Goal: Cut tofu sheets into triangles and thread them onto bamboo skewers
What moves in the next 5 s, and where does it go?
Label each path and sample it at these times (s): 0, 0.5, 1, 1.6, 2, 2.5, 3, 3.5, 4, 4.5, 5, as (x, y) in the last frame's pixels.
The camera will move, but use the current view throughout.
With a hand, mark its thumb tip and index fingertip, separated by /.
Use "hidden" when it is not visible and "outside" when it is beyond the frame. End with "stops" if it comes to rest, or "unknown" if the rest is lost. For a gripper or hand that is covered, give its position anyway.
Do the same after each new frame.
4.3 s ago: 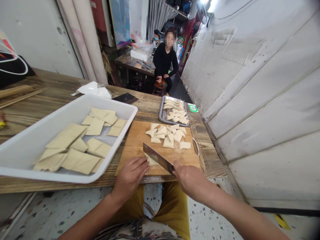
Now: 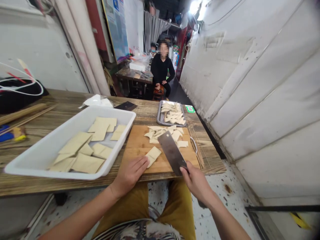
steel cleaver: (173, 153) (158, 157) (154, 156) (178, 154) (180, 155) (167, 156) (162, 154) (151, 155) (148, 156) stops
left hand: (142, 169)/(151, 161) (140, 172)/(151, 164) (138, 173)/(149, 163) (148, 155)/(157, 152) (150, 158)/(161, 147) (146, 168)/(149, 158) (148, 170)/(152, 161) (144, 175)/(152, 166) stops
right hand: (182, 169)/(183, 172) (173, 168)/(175, 168) (169, 167)/(170, 166) (188, 169)/(189, 173) (189, 171)/(190, 175) (180, 168)/(180, 168) (178, 164)/(179, 164) (171, 157)/(174, 157) (170, 156)/(173, 156) (170, 154)/(173, 153) (169, 154)/(172, 153)

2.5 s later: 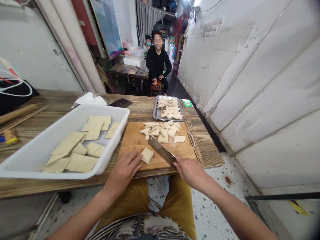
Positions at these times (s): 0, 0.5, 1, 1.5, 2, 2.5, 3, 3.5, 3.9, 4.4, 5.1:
steel cleaver: (163, 152) (158, 150) (146, 152) (144, 152) (143, 149) (143, 151) (143, 151) (142, 152) (141, 153) (142, 155) (154, 136)
left hand: (142, 165)/(144, 155) (144, 166)/(148, 158) (140, 172)/(147, 162) (140, 172)/(147, 163) (140, 172)/(147, 163) (140, 172)/(147, 164) (140, 173)/(146, 164) (140, 172)/(146, 164) (140, 173)/(147, 164) (140, 173)/(147, 163) (146, 166)/(149, 158)
right hand: (176, 163)/(177, 163) (173, 160)/(176, 159) (166, 153)/(170, 153) (165, 151)/(169, 151) (166, 149)/(168, 149) (165, 150)/(168, 149) (165, 149)/(168, 148) (164, 149)/(167, 148) (164, 148)/(166, 148) (165, 149)/(166, 150) (170, 146)/(172, 146)

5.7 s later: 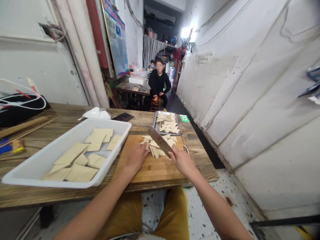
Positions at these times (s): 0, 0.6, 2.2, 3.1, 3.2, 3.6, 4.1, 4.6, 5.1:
steel cleaver: (160, 141) (167, 156) (169, 157) (138, 168) (138, 167) (138, 166) (139, 167) (157, 159) (164, 164)
rectangular tofu sheet: (104, 132) (102, 135) (125, 140) (129, 171) (129, 170) (130, 170) (129, 171) (129, 165) (131, 163)
left hand: (149, 150)/(148, 144) (98, 141)/(96, 139) (118, 147)/(121, 142) (118, 189)/(128, 178) (118, 190)/(128, 178) (117, 190)/(127, 178) (117, 190)/(127, 178) (122, 177)/(127, 170) (126, 170)/(134, 152)
right hand: (171, 153)/(172, 152) (173, 170)/(174, 172) (173, 170)/(174, 173) (155, 171)/(159, 171) (155, 170)/(159, 169) (156, 169)/(159, 167) (156, 167)/(159, 165) (169, 169)/(172, 171) (175, 175)/(178, 180)

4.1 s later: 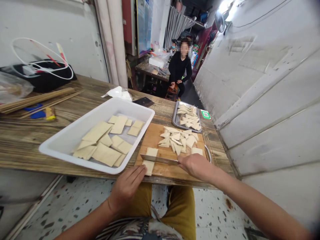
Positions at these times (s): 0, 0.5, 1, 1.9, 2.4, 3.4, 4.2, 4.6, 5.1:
steel cleaver: (161, 160) (179, 155) (186, 163) (181, 170) (181, 161) (165, 161) stops
rectangular tofu sheet: (150, 161) (152, 157) (152, 154) (166, 164) stops
left hand: (138, 179)/(149, 169) (146, 168)/(151, 162) (147, 160)/(156, 143) (158, 169)/(164, 164) (156, 176)/(166, 171) (157, 181)/(168, 172) stops
right hand: (179, 164)/(181, 163) (192, 170)/(193, 172) (197, 178)/(199, 183) (198, 188)/(200, 191) (198, 176)/(201, 178) (186, 164)/(189, 165) (186, 164)/(189, 164) (185, 164)/(188, 164) (183, 167)/(185, 167)

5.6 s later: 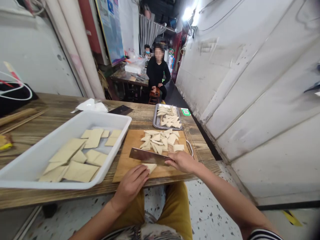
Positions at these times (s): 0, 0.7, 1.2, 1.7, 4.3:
steel cleaver: (150, 157) (166, 140) (169, 151) (169, 158) (189, 125)
rectangular tofu sheet: (150, 167) (151, 152) hidden hidden hidden
left hand: (146, 177)/(151, 170) (152, 155)/(154, 146) (156, 156)/(160, 146) unknown
right hand: (166, 162)/(170, 162) (178, 151)/(181, 152) (179, 157)/(181, 155) (179, 161)/(181, 161) (196, 151)/(198, 149)

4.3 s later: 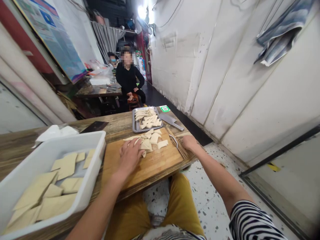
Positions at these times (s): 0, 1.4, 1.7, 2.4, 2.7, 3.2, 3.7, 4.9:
bamboo skewer: hidden (165, 177) (168, 179) (145, 182) (145, 181) (145, 181) (145, 180) (142, 179)
tofu triangle: hidden (150, 156) (148, 154) (133, 160) (134, 160) (135, 160) stops
left hand: (142, 150)/(141, 141) (148, 158)/(147, 156) (149, 156)/(148, 154) (131, 157)/(134, 156) (131, 158)/(134, 157) (131, 158)/(134, 156) (132, 158)/(134, 157) (134, 159)/(134, 159)
right hand: (181, 142)/(183, 139) (168, 188)/(165, 180) (170, 185)/(166, 177) (151, 193)/(145, 185) (151, 190)/(145, 184) (151, 190)/(144, 183) (150, 189)/(143, 183) (144, 179)/(139, 181)

